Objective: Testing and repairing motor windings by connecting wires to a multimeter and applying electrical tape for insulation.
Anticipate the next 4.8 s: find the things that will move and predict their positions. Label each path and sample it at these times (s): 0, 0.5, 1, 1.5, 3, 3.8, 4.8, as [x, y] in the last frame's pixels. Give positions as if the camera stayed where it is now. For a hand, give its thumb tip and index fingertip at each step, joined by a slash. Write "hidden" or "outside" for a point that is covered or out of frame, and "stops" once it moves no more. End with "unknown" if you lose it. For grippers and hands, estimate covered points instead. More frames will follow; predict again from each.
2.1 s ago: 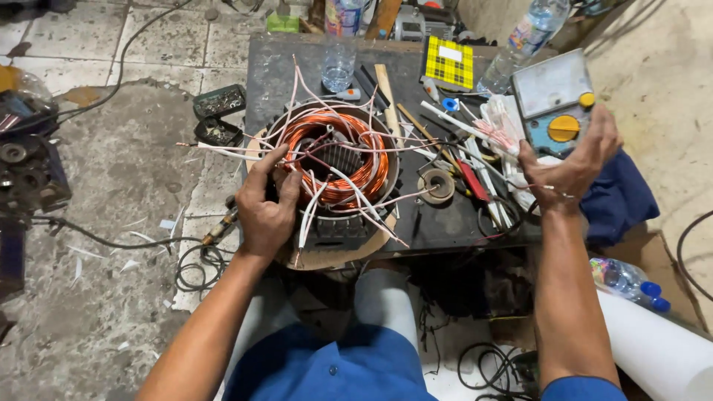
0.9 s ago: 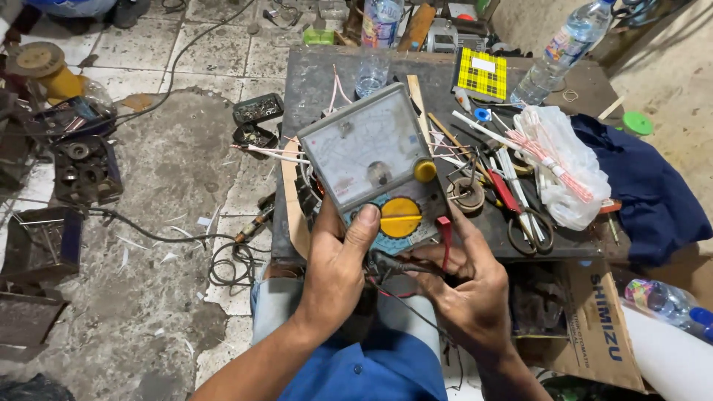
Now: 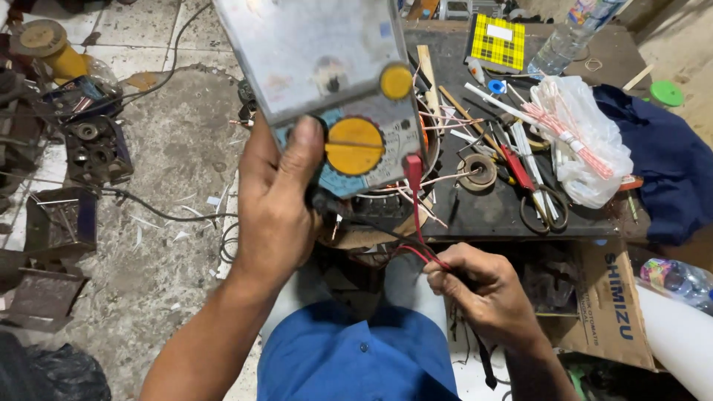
analog multimeter with test leads: [332, 89] [338, 68] [380, 79] [477, 264] [370, 280] [419, 320] [449, 313]
left hand: [309, 127]/[316, 86] [294, 81]/[313, 63] [358, 84]/[374, 63] [444, 261]/[464, 253] [396, 270]/[400, 244] [403, 322]/[408, 292] [442, 310]/[440, 285]
right hand: [432, 279]/[428, 277] [465, 269]/[464, 256] [527, 285]/[524, 265] [521, 260]/[527, 261] outside [533, 319]/[534, 313] [509, 262]/[523, 267]

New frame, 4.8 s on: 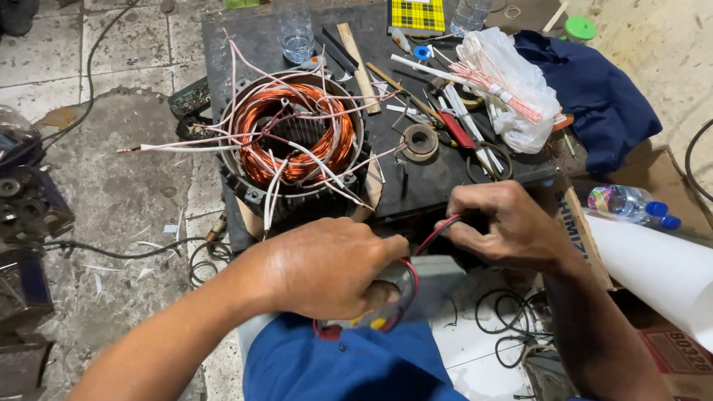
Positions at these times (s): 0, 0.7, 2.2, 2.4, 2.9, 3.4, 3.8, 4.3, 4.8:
analog multimeter with test leads: [396, 292] [421, 233] [423, 247] [428, 236] [458, 217] [556, 160] [518, 19] [395, 8] [358, 29]
left hand: [384, 291]/[380, 266] [394, 227]/[386, 156] [413, 266]/[413, 219] [409, 244]/[407, 197] [431, 238]/[418, 184] [378, 225]/[362, 184] [235, 160]/[251, 154] [245, 171]/[259, 170] [271, 187]/[275, 190]
right hand: [445, 227]/[459, 229] [457, 297]/[446, 271] [445, 247]/[440, 227] [446, 256]/[454, 226] [473, 255]/[518, 201] [515, 178]/[566, 154] [527, 14]/outside outside [361, 23]/[373, 4]

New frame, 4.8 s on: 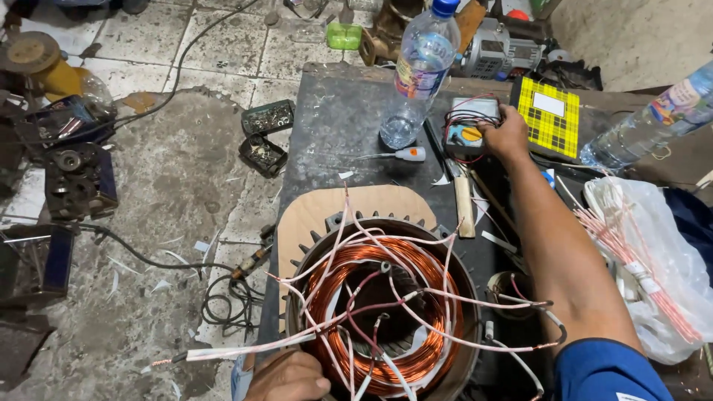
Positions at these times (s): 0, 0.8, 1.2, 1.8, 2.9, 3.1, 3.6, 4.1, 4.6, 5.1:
blue spool of solder wire: [547, 178] [547, 178] [554, 174] [571, 166] outside outside outside outside outside outside
left hand: [329, 386]/[332, 387] [311, 396]/[317, 384] [304, 392]/[314, 375] [301, 399]/[319, 383] outside outside outside outside outside outside
right hand: [479, 124]/[500, 107] [415, 158]/[417, 154] [526, 149]/[550, 174] [570, 178]/[589, 161] outside outside outside outside outside outside

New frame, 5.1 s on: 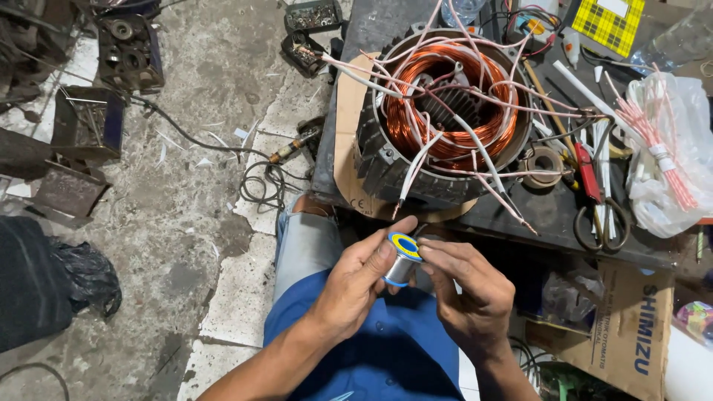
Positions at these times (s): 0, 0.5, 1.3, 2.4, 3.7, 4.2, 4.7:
blue spool of solder wire: [401, 260] [401, 252] [371, 252] [364, 248] [374, 256] [335, 237] [371, 255]
left hand: [393, 244]/[412, 221] [392, 232]/[415, 214] [374, 253]/[396, 217] [397, 270]/[388, 206] [394, 277]/[391, 227] [360, 264]/[357, 205] [395, 279]/[391, 225]
right hand: [426, 263]/[420, 254] [430, 260]/[430, 259] [492, 238]/[491, 240] [415, 261]/[410, 248] [405, 283]/[405, 258] [494, 237]/[492, 233] [402, 271]/[405, 259]

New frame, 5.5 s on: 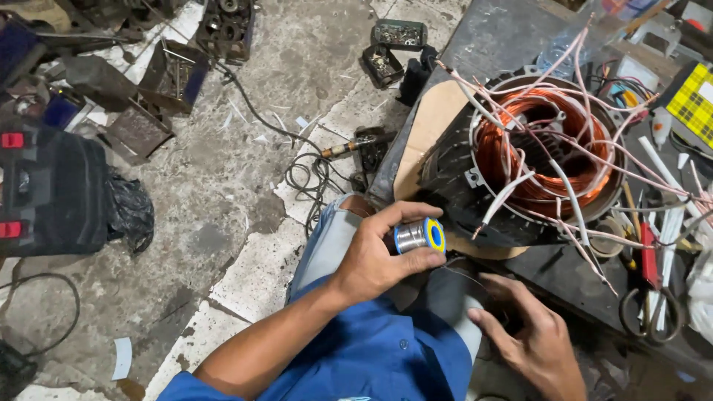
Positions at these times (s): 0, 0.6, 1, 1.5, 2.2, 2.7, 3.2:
blue spool of solder wire: [419, 236] [447, 257] [447, 258] [444, 264] [411, 239] [387, 187] [339, 139]
left hand: [442, 258]/[439, 215] [457, 269]/[463, 237] [459, 281]/[461, 232] [454, 265]/[464, 243] [425, 237]/[401, 244] [396, 176]/[387, 190] [340, 117]/[333, 134]
right hand: [472, 314]/[481, 280] [471, 276]/[463, 275] [466, 280]/[465, 275] [459, 279]/[459, 269] [515, 302]/[519, 288] [648, 367]/[648, 348] outside

